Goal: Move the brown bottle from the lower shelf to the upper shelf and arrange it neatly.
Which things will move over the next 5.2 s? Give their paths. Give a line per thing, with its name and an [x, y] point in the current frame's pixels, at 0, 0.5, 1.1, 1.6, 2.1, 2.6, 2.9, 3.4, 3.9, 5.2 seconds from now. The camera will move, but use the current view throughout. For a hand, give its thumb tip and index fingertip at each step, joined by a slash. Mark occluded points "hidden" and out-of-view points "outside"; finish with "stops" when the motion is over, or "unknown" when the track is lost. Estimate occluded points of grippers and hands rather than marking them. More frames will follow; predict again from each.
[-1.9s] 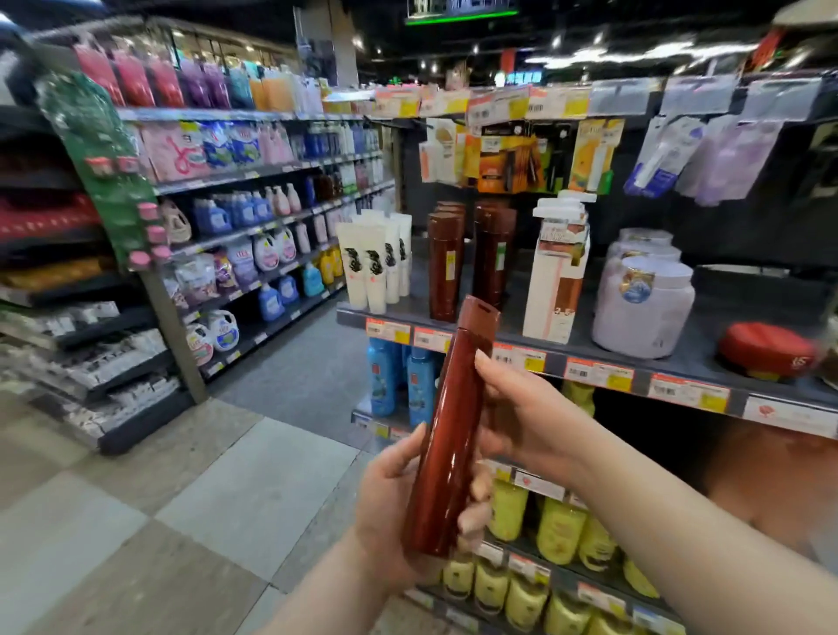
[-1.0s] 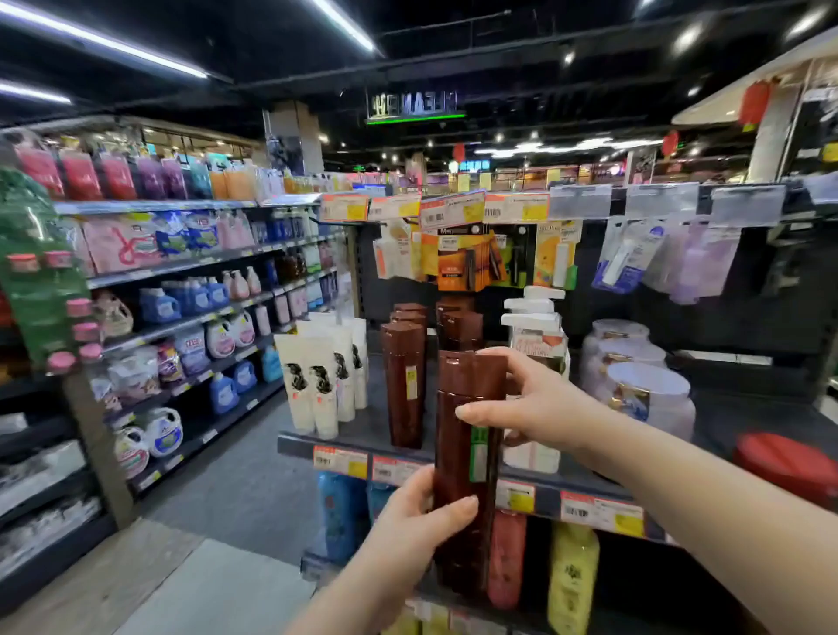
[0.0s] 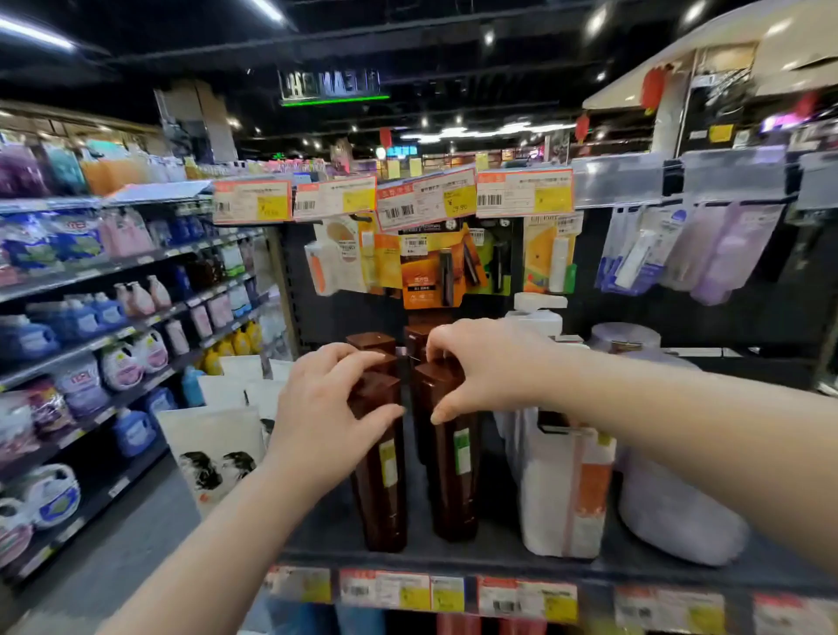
brown bottle: [450, 382] [450, 382] [450, 382] [442, 367] [433, 366] stops
left hand: [405, 405]/[385, 362] [409, 417]/[403, 355] [411, 414]/[400, 347] [406, 417]/[389, 340] [406, 416]/[388, 342] [405, 418]/[391, 344] [404, 414]/[395, 348] [403, 410]/[391, 346] [398, 419]/[383, 350] [392, 415]/[380, 349]
right hand: [420, 411]/[418, 349] [417, 415]/[416, 359] [428, 328]/[434, 313] [432, 369]/[425, 343] [426, 368]/[423, 343] [421, 362]/[419, 336] [414, 323]/[421, 303] [417, 335]/[416, 326] [412, 337]/[418, 326] [370, 347]/[356, 329]

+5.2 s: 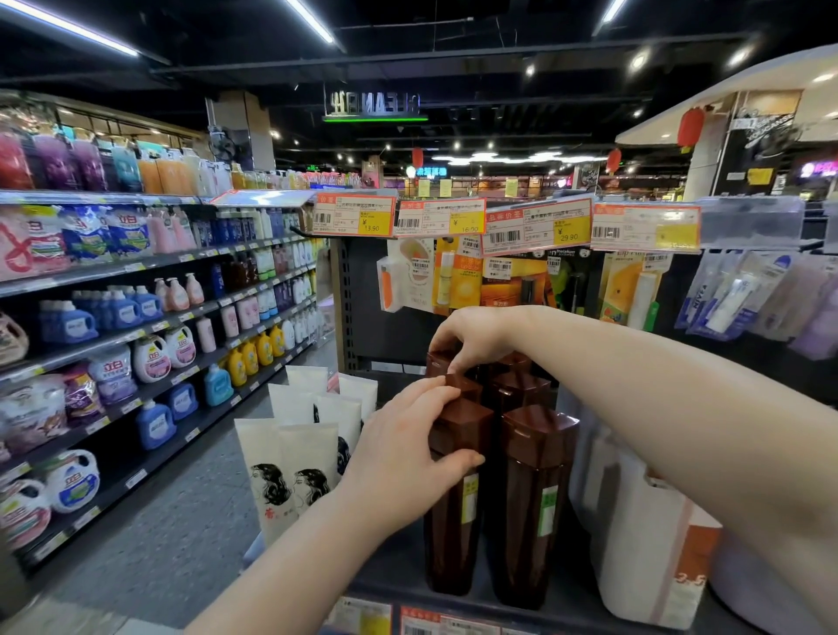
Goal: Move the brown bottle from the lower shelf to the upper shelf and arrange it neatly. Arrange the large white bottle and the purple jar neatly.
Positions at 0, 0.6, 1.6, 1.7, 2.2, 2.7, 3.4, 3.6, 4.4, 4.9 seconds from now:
large white pump bottle: [655, 530] [655, 530] [655, 530] [655, 530] [654, 509] [648, 510] [656, 516] stops
pale purple jar: [773, 583] [773, 583] [773, 583] [773, 583] [773, 583] [773, 583] [773, 583] [773, 583] [783, 542] [793, 546]
left hand: [483, 447]/[469, 375] [485, 456]/[455, 362] [550, 519]/[502, 436] [655, 581]/[631, 478] [694, 559]/[600, 468] [666, 566]/[616, 488] outside/[681, 568] outside/[799, 570] outside/[720, 484] outside/[726, 485]
right hand: [443, 369]/[425, 349] [441, 358]/[426, 334] [708, 398]/[690, 383] [729, 426]/[707, 396] [678, 551]/[671, 485] [674, 566]/[685, 488] outside/[821, 619] outside outside/[835, 500] outside

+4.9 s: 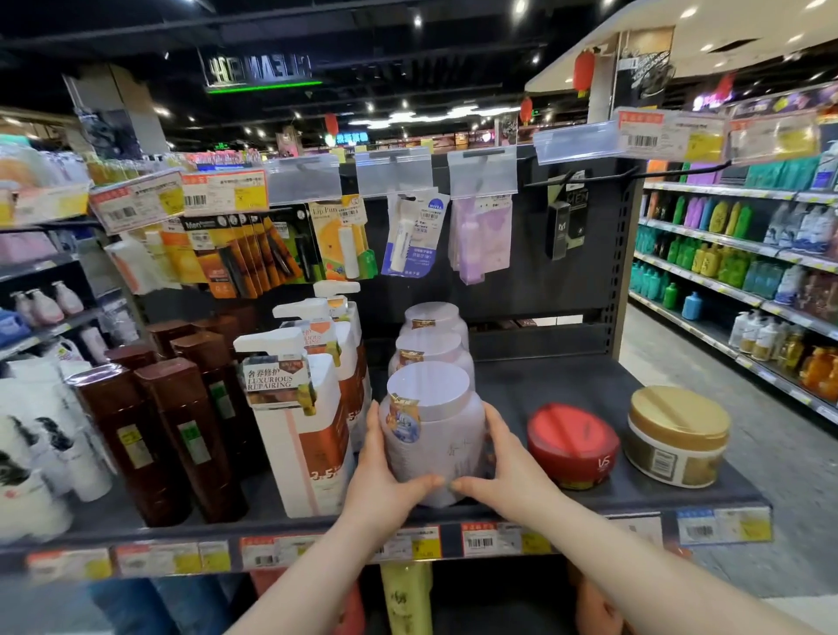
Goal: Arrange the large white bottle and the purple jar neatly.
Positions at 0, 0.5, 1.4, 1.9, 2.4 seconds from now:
right hand: [446, 487]/[465, 398] [457, 477]/[473, 395] [537, 446]/[537, 415] [534, 447]/[537, 424] [493, 445]/[480, 433]

